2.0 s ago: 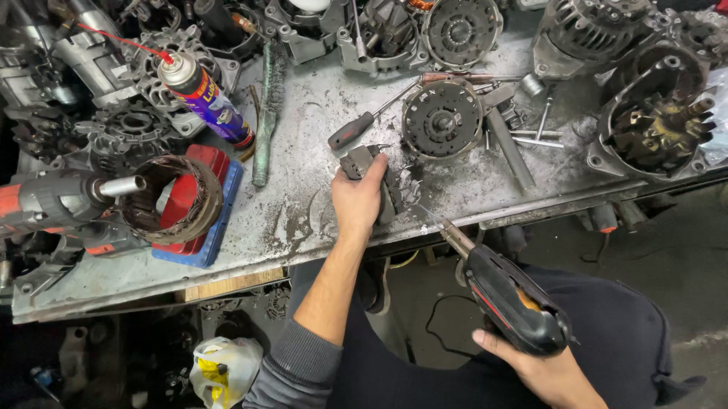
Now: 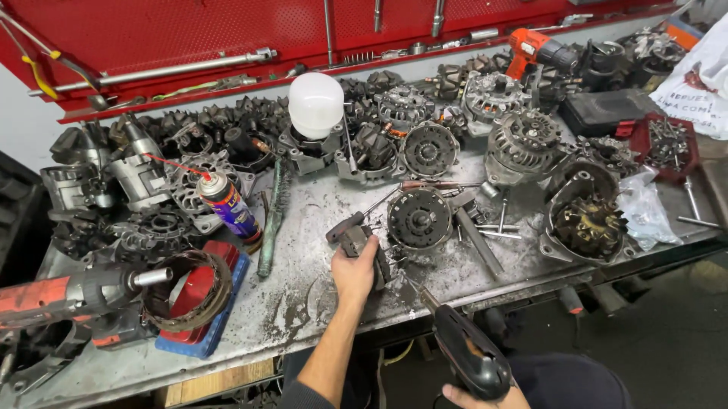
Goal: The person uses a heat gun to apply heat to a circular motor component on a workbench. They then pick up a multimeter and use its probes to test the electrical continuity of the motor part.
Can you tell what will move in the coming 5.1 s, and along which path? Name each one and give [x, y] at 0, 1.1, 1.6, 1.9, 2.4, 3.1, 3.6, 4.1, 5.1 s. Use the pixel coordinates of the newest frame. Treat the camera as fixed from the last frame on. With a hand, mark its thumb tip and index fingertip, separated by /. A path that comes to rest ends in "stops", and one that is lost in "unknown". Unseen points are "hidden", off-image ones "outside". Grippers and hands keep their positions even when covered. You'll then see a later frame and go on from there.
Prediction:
black soldering gun: [468, 348] [470, 353] [471, 357] [472, 354] [473, 354] [471, 353] [469, 356] [469, 356] [444, 373]
right hand: [448, 398]/[454, 348] [446, 395]/[449, 352] [448, 398]/[456, 363] [447, 395]/[453, 356] [449, 395]/[453, 355] [450, 396]/[452, 366] [448, 397]/[456, 366] [447, 396]/[455, 355] [451, 408]/[449, 373]

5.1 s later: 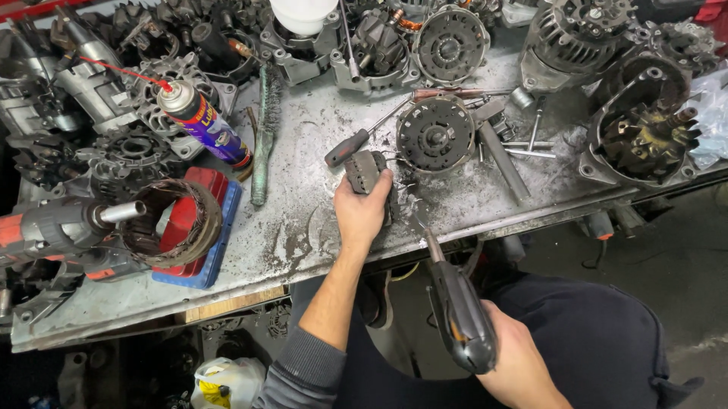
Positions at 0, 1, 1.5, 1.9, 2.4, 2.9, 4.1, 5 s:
black soldering gun: [460, 311] [485, 296] [469, 304] [467, 316] [460, 316] [461, 320] stops
round gray alternator stator with wire leads: [367, 181] [366, 181] [368, 181] [376, 193] stops
left hand: [386, 175]/[377, 180] [386, 175]/[377, 180] [386, 176]/[378, 182] [389, 162]/[375, 162] [387, 170]/[374, 172] [379, 171]/[370, 176] stops
right hand: [467, 347]/[465, 312] [463, 337]/[471, 302] [457, 341]/[461, 318] [472, 354]/[469, 325] stops

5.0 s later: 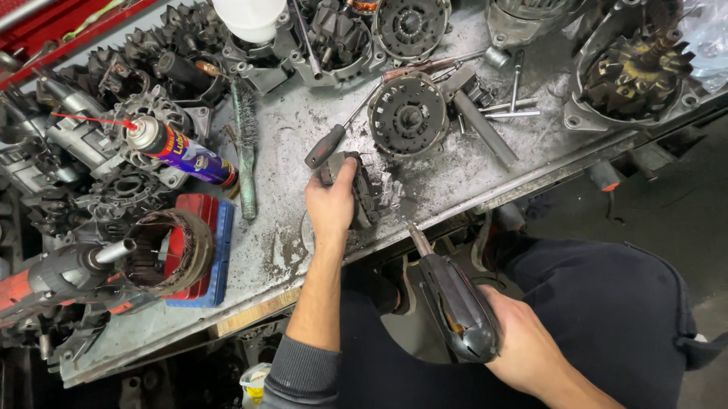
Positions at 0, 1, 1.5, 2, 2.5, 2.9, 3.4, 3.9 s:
black soldering gun: [456, 303] [460, 303] [457, 307] [459, 303] [442, 292] [459, 300] [477, 285] [466, 301]
left hand: [349, 165]/[343, 168] [350, 165]/[344, 169] [349, 165]/[343, 168] [349, 165]/[342, 169] [333, 151]/[324, 158] [348, 164]/[342, 168] stops
right hand: [470, 335]/[466, 305] [473, 333]/[466, 304] [470, 338]/[465, 305] [471, 336]/[466, 309] [461, 338]/[467, 305] [471, 338]/[465, 304] [488, 329]/[476, 297] [477, 336]/[467, 310]

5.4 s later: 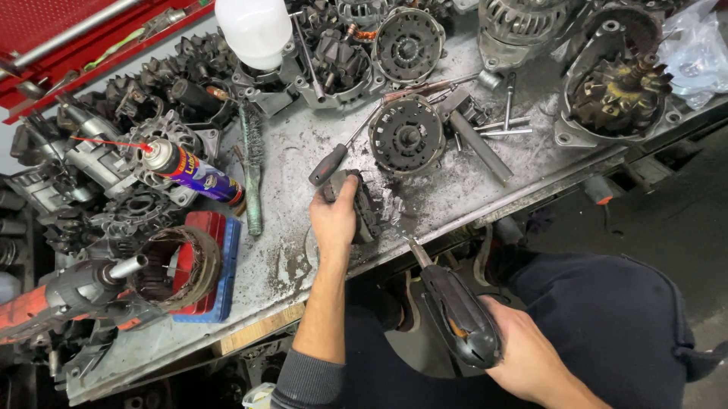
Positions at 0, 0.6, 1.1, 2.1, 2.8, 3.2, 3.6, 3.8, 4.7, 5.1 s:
black soldering gun: [458, 311] [483, 317] [479, 317] [465, 326] [466, 327] [467, 324] [466, 319] [463, 314] [472, 313] [462, 320]
left hand: [352, 182]/[346, 186] [351, 181]/[344, 185] [348, 182]/[344, 188] [345, 179]/[342, 186] [345, 180]/[342, 187] [349, 187]/[345, 194] [347, 195]/[342, 199] [347, 206]/[337, 205] stops
right hand: [471, 343]/[466, 326] [488, 346]/[475, 320] [488, 348]/[475, 326] [473, 352]/[475, 305] [481, 347]/[479, 303] [481, 349]/[477, 305] [474, 345]/[473, 301] [472, 340]/[466, 303] [482, 345]/[478, 305] [476, 347]/[473, 305]

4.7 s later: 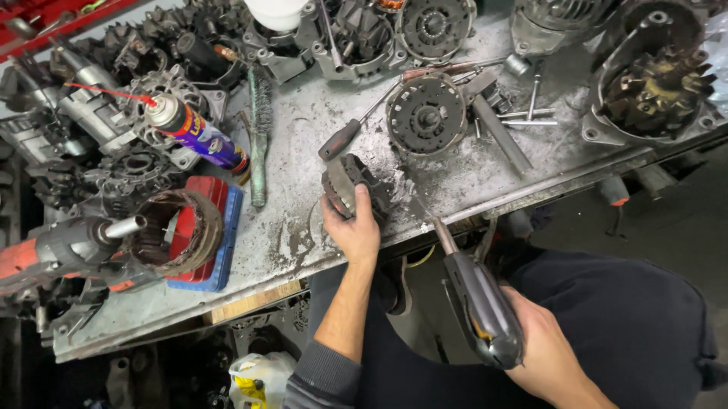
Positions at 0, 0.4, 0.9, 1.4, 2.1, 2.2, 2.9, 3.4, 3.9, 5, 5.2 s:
black soldering gun: [480, 304] [470, 310] [471, 310] [469, 309] [471, 309] [469, 310] [476, 317] [480, 320] [479, 319] [512, 287] [515, 288]
right hand: [489, 337]/[487, 296] [483, 338]/[482, 296] [483, 339]/[482, 296] [482, 337]/[480, 295] [481, 336]/[482, 293] [481, 335]/[481, 293] [482, 342]/[480, 297] [486, 345]/[484, 299] [482, 340]/[479, 303] [482, 332]/[483, 311] [483, 332]/[485, 306]

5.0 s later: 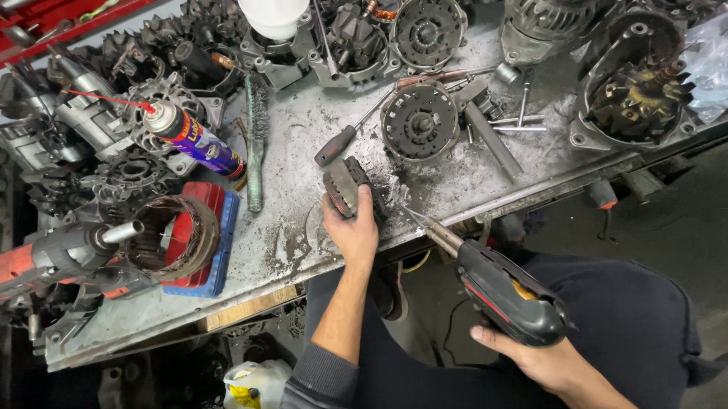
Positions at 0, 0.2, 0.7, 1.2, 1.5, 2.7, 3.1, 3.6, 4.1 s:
right hand: [478, 333]/[478, 313] [479, 333]/[480, 308] [480, 334]/[479, 309] [478, 334]/[475, 303] [479, 337]/[476, 307] [480, 343]/[487, 333] [479, 339]/[486, 332] [479, 340]/[492, 342] [479, 341]/[494, 347]

